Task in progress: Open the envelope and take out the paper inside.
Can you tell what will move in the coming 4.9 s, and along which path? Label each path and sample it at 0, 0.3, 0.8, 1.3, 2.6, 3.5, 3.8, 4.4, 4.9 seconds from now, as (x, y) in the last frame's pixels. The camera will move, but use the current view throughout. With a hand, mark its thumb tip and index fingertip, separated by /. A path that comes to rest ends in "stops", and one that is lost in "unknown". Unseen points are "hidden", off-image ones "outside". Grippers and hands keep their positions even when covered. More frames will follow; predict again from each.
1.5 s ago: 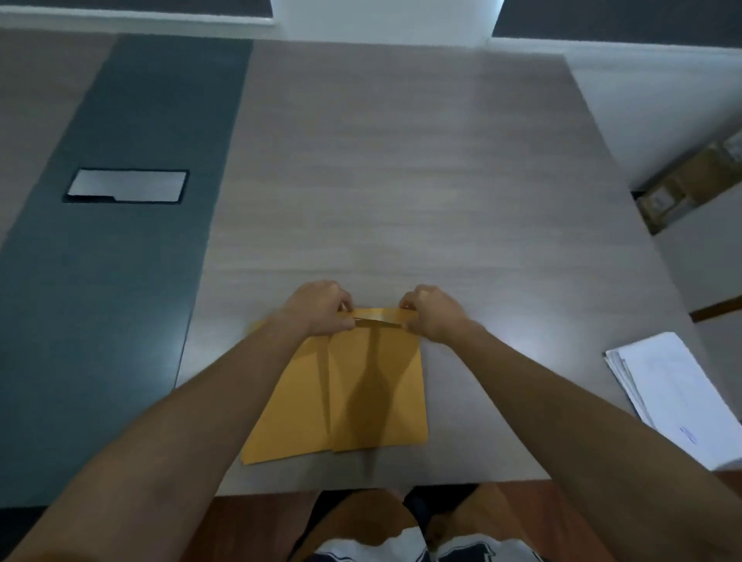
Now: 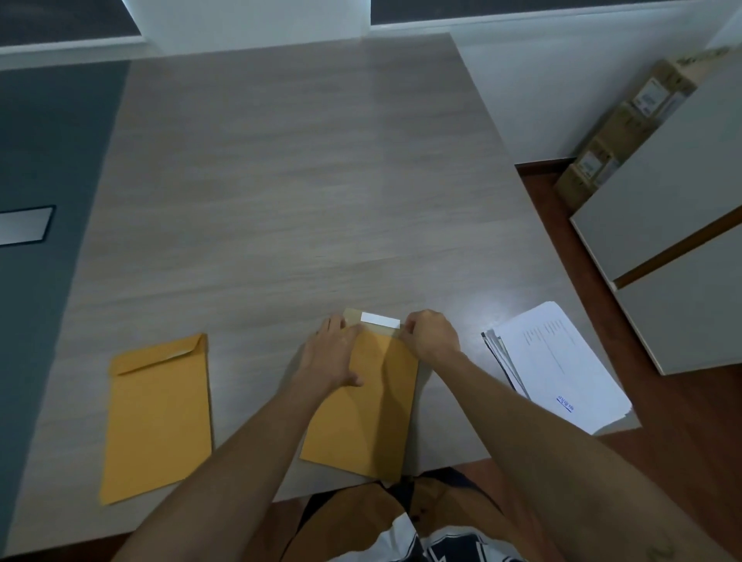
yellow envelope: (364, 396) (362, 398) (352, 385) (358, 386) stops
left hand: (364, 380)/(360, 324) (366, 379)/(360, 326) (356, 365)/(368, 315) (468, 370)/(461, 350) (542, 377)/(515, 345) (560, 388)/(551, 357) (544, 392)/(526, 350) (563, 379)/(540, 347) (542, 357)/(529, 347)
right hand: (406, 330)/(405, 333) (400, 354)/(406, 343) (412, 354)/(407, 334) (530, 333)/(538, 325) (560, 368)/(590, 345) stops

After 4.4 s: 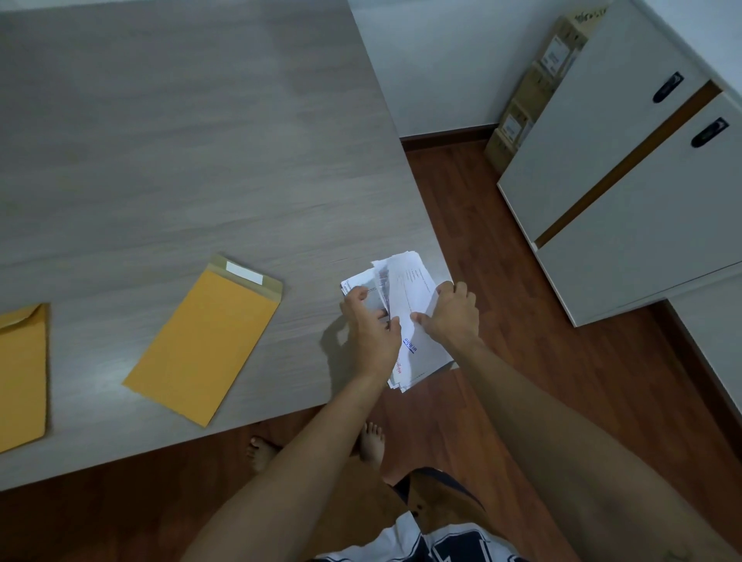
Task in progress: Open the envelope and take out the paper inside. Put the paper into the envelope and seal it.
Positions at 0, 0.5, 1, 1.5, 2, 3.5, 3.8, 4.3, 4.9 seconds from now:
bunch of white printed sheets: (413, 317) (411, 315) (313, 270) (238, 269) (220, 294) (434, 321) (428, 320) (431, 315) (430, 313)
left hand: (397, 319)/(371, 289) (387, 301)/(380, 294) (293, 277)/(288, 267) (194, 283)/(184, 269) (171, 313)/(166, 303) (352, 287)/(347, 280) (375, 315)/(361, 284) (379, 318)/(358, 277) (373, 292)/(375, 290)
right hand: (412, 311)/(442, 288) (410, 308)/(440, 288) (348, 274)/(368, 271) (282, 273)/(290, 268) (239, 294)/(247, 284) (442, 316)/(457, 312) (438, 314)/(453, 308) (441, 308)/(456, 295) (440, 304)/(454, 297)

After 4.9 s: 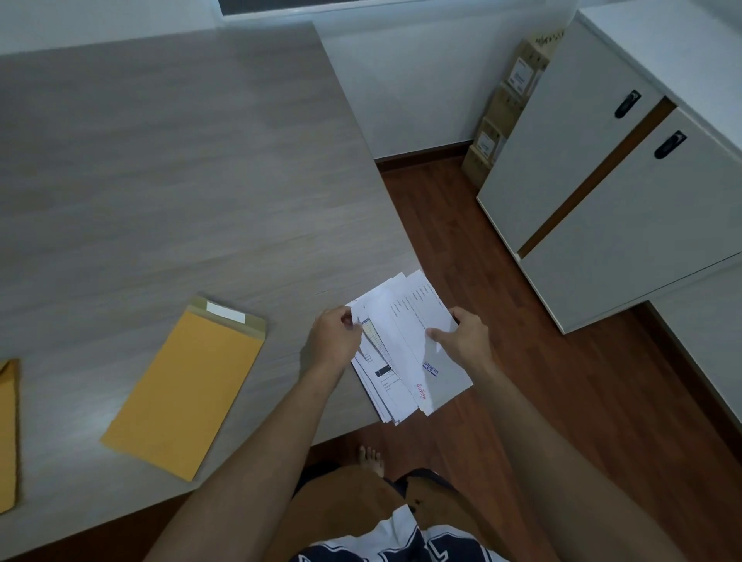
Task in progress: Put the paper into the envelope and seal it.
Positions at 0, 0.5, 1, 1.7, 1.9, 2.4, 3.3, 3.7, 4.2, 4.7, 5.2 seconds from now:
bunch of white printed sheets: (417, 341) (406, 329) (399, 327) (342, 319) (302, 314) (194, 296) (190, 360) (192, 360) (197, 358) (270, 292) (268, 281)
white adhesive backing strip: (226, 313) (226, 313) (226, 313) (226, 313) (226, 313) (226, 313) (226, 313) (226, 313) (226, 313) (212, 308) hidden
left hand: (358, 324)/(360, 322) (381, 311)/(373, 308) (372, 300)/(360, 298) (327, 299)/(320, 290) (283, 293)/(278, 287) (171, 293)/(170, 286) (143, 388)/(132, 369) (159, 381)/(146, 365) (152, 377)/(150, 357) (208, 351)/(188, 319) (216, 370)/(201, 309)
right hand: (426, 331)/(440, 324) (422, 320)/(436, 315) (415, 315)/(419, 312) (356, 305)/(361, 293) (311, 298)/(321, 290) (222, 313)/(231, 299) (220, 374)/(239, 353) (212, 373)/(233, 355) (210, 367)/(235, 349) (287, 309)/(305, 293) (285, 287)/(307, 273)

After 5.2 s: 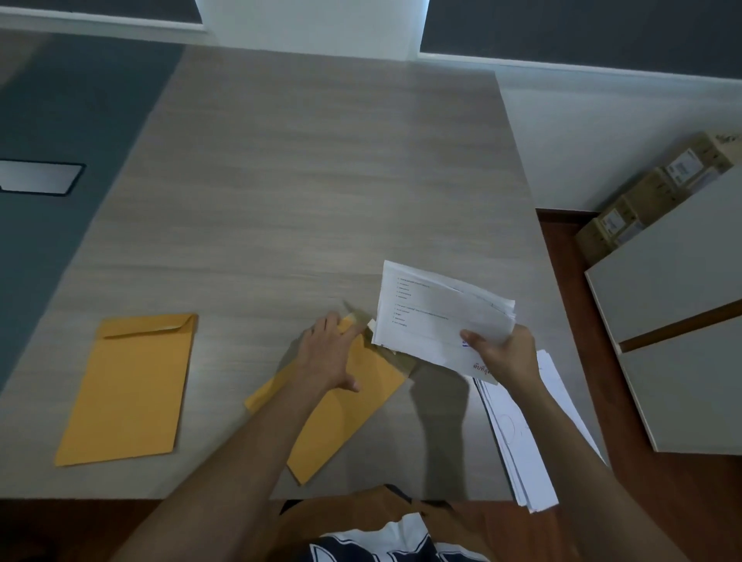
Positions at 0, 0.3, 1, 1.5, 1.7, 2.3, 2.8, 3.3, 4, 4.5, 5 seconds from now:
yellow envelope: (334, 394) (332, 390) (330, 388) (332, 384) (332, 380) (331, 377) (348, 365) (356, 368) (359, 367) (339, 376) (336, 376)
bunch of white printed sheets: (443, 320) (438, 314) (425, 332) (421, 328) (418, 330) (415, 343) (419, 341) (415, 346) hidden hidden hidden
left hand: (364, 387)/(362, 322) (362, 387)/(362, 325) (361, 386)/(364, 324) (361, 387)/(364, 324) (360, 387)/(367, 325) (380, 407)/(372, 312) (397, 402)/(389, 305) (399, 406)/(394, 308) (402, 408)/(401, 308) (383, 408)/(374, 317) (388, 395)/(371, 331)
right hand: (464, 333)/(482, 324) (458, 328)/(476, 317) (446, 340)/(443, 320) (443, 332)/(436, 317) (434, 337)/(430, 324) (434, 344)/(430, 331) (413, 342)/(413, 332) (403, 343)/(404, 341) (410, 348)/(403, 351) (415, 335)/(412, 336) (397, 349)/(388, 323)

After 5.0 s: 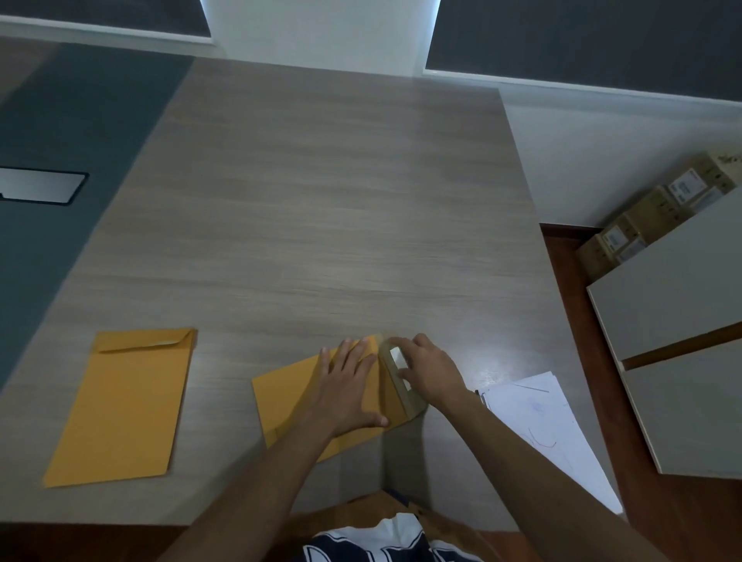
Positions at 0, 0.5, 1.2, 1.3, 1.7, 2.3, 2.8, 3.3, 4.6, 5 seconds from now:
yellow envelope: (337, 396) (336, 395) (337, 396) (336, 395) (336, 395) (368, 398) stops
white adhesive backing strip: (401, 366) (403, 369) (401, 365) (400, 366) (409, 358) (452, 318) (465, 319) stops
left hand: (390, 418)/(374, 350) (390, 419)/(373, 350) (390, 419)/(372, 351) (389, 418)/(372, 350) (389, 419)/(373, 350) (374, 367)/(352, 328) (371, 375)/(347, 329) (367, 388)/(339, 326) (384, 372)/(377, 335) (345, 365)/(341, 338)
right hand: (400, 369)/(391, 342) (399, 366)/(393, 349) (397, 370)/(400, 347) (398, 368)/(398, 345) (405, 356)/(409, 347) (456, 315)/(457, 314) (404, 337)/(417, 301) (394, 354)/(382, 327) (414, 392)/(405, 361) (415, 377)/(406, 360)

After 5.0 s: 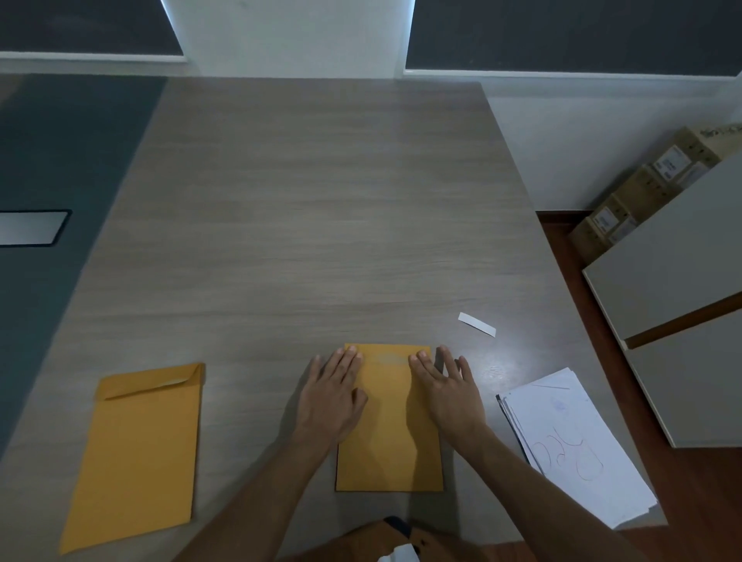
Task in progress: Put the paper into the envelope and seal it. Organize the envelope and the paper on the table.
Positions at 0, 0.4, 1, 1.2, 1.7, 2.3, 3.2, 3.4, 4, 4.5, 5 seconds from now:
yellow envelope: (388, 416) (388, 417) (391, 416) (391, 416) (389, 415) (392, 347) (394, 277) stops
yellow envelope: (138, 453) (138, 453) (138, 453) (138, 453) (138, 453) (138, 453) (138, 453) (138, 453) (138, 453) (164, 440) (178, 441)
left hand: (363, 386)/(355, 356) (363, 388)/(355, 351) (386, 382)/(368, 347) (400, 393)/(392, 356) (380, 405)/(355, 356) (387, 367)/(358, 295) (391, 291)/(365, 242) (388, 291)/(366, 254) (269, 383)/(234, 357) (149, 470)/(60, 476) (161, 479)/(77, 445)
right hand: (436, 390)/(423, 372) (397, 379)/(380, 351) (437, 385)/(422, 366) (437, 390)/(424, 373) (399, 400)/(417, 352) (401, 357)/(420, 298) (407, 280)/(421, 240) (408, 278)/(418, 251) (310, 350)/(313, 333) (191, 393)/(189, 362) (201, 357)/(196, 358)

